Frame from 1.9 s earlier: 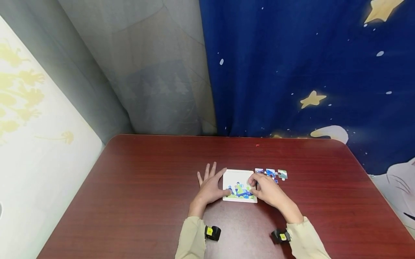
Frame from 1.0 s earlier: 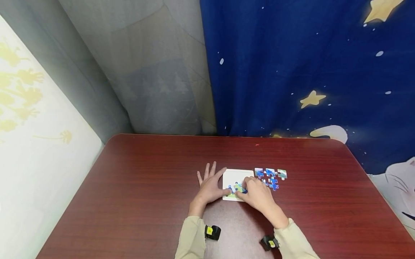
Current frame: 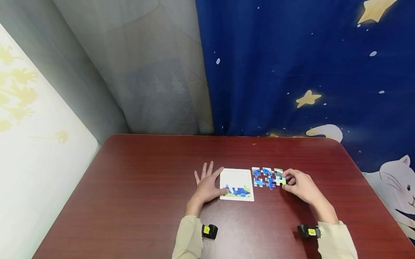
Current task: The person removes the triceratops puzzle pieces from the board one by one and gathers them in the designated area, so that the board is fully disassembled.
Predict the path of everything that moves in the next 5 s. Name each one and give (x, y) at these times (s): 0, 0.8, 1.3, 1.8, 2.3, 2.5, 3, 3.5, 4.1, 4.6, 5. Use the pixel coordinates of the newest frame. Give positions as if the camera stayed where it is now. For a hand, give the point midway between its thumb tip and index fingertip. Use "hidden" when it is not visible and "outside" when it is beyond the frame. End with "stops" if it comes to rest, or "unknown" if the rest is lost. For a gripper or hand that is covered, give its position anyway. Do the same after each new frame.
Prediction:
corner puzzle piece with blue patch and green grass: (228, 192) (228, 192) (228, 192) (228, 192) (228, 192) (228, 192) (228, 191) (228, 191) (228, 191) (229, 189) (244, 186)
right hand: (279, 183) (282, 184) (281, 184) (279, 178) (234, 189) (226, 193) (226, 194) (227, 193) (226, 193) (229, 192) (245, 188)

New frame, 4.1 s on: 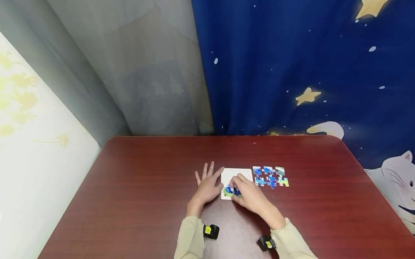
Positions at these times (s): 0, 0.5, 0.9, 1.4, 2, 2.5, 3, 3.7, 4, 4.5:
corner puzzle piece with blue patch and green grass: (229, 191) (230, 189) (245, 186) (261, 186) (261, 193) stops
right hand: (228, 193) (231, 192) (246, 188) (263, 189) (263, 194) (262, 195) (260, 193) (240, 193) stops

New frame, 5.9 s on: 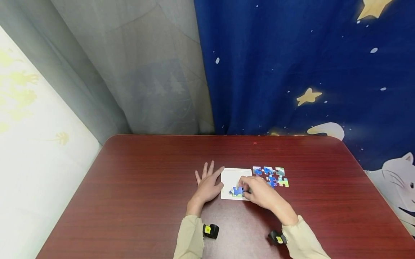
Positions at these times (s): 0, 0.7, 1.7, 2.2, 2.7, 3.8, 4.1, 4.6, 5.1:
mostly dark blue edge puzzle piece: (238, 191) (275, 186) (275, 192) (275, 193) (275, 194) hidden hidden hidden hidden
right hand: (238, 192) (276, 187) (277, 193) (277, 194) (277, 194) (245, 194) stops

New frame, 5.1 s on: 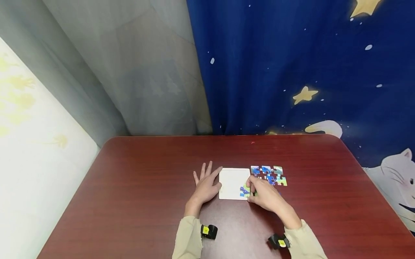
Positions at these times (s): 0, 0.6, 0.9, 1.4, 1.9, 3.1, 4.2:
corner puzzle piece with blue tail and green bush: (245, 191) (251, 192) (263, 190) (280, 186) (289, 192) stops
right hand: (244, 194) (252, 195) (263, 192) (280, 189) (288, 194) stops

